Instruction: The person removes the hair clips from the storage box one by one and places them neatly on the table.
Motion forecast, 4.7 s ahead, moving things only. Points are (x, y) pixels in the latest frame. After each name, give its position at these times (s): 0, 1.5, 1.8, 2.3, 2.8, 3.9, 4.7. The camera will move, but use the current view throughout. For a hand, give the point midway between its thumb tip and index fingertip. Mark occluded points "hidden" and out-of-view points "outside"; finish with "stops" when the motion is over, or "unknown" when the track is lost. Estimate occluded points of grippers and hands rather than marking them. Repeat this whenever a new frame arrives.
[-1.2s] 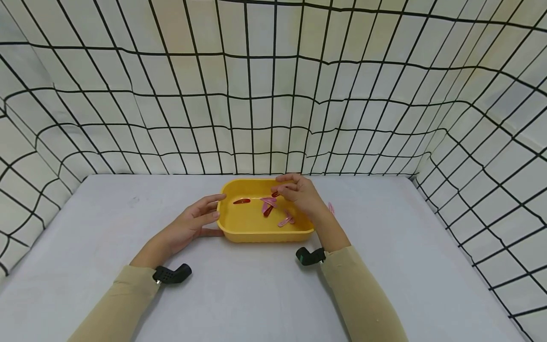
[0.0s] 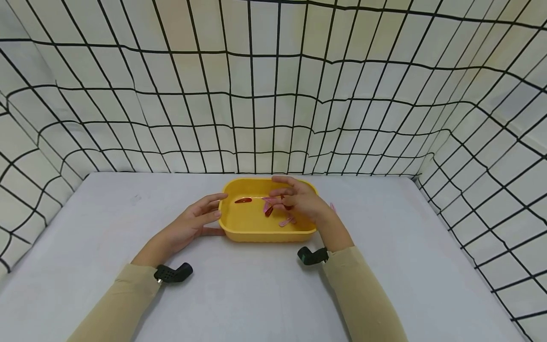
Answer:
red hair clip: hidden (277, 192) (282, 188) (290, 178) (322, 183) (331, 181) (336, 187)
right hand: (267, 189) (268, 188) (274, 181) (280, 170) (311, 172) (321, 171) (325, 177)

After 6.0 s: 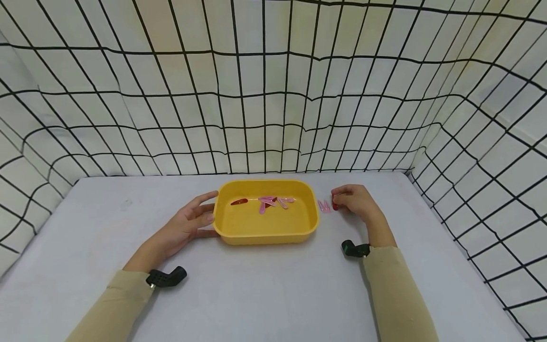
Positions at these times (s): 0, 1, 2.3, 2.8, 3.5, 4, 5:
pink hair clip: (283, 203) (283, 203) hidden hidden (273, 208) (273, 209) (275, 203)
right hand: (322, 195) (318, 186) (261, 198) (261, 206) (263, 210) (260, 211) (260, 190)

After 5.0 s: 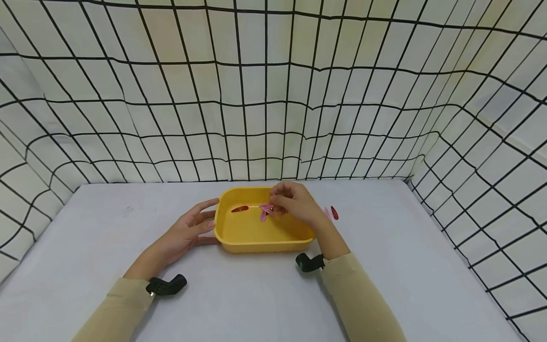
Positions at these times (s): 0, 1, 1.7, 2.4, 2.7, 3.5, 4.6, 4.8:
pink hair clip: (276, 210) (278, 192) (284, 189) (311, 188) (318, 185) (331, 183) (337, 190) (339, 193)
right hand: (261, 197) (268, 189) (271, 182) (300, 182) (307, 180) (320, 177) (326, 183) (328, 186)

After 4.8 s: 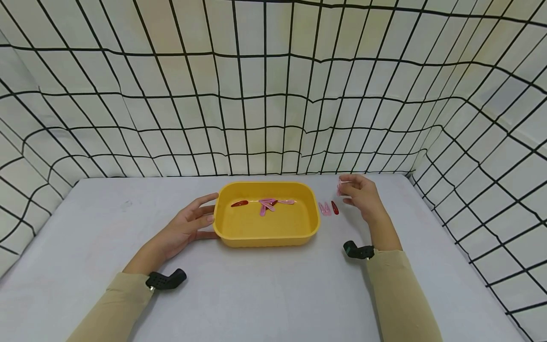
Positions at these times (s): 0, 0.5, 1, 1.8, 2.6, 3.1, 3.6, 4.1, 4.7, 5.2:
pink hair clip: (339, 188) (340, 194) (340, 197) (341, 203) stops
right hand: (329, 181) (330, 187) (329, 191) (329, 198) (328, 194) (316, 184) (287, 175) (263, 187) (257, 200) (256, 207)

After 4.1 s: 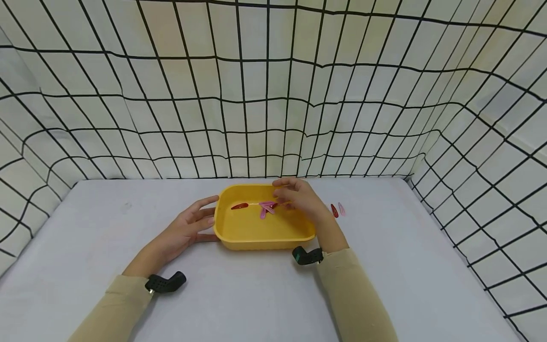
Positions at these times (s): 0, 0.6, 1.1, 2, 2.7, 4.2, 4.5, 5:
pink hair clip: (269, 209) (269, 209) (268, 206) (272, 208) (271, 210) (275, 187) (289, 179) (337, 180)
right hand: (264, 190) (258, 203) (256, 209) (261, 213) (261, 213) (262, 187) (277, 180) (323, 179)

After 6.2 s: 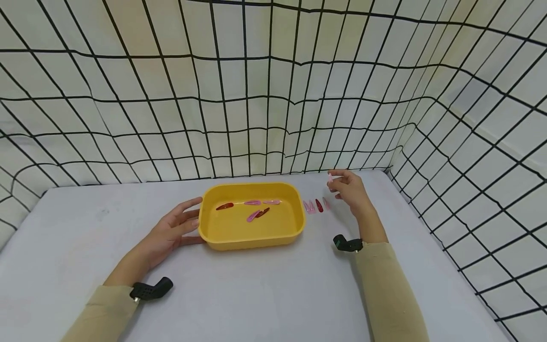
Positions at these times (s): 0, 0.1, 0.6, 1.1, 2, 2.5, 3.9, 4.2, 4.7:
pink hair clip: (330, 179) (330, 179) (330, 181) (332, 186) (331, 199) (332, 202) stops
right hand: (318, 178) (318, 178) (318, 181) (320, 184) (322, 193) (321, 197) (256, 184) (246, 199) (244, 206)

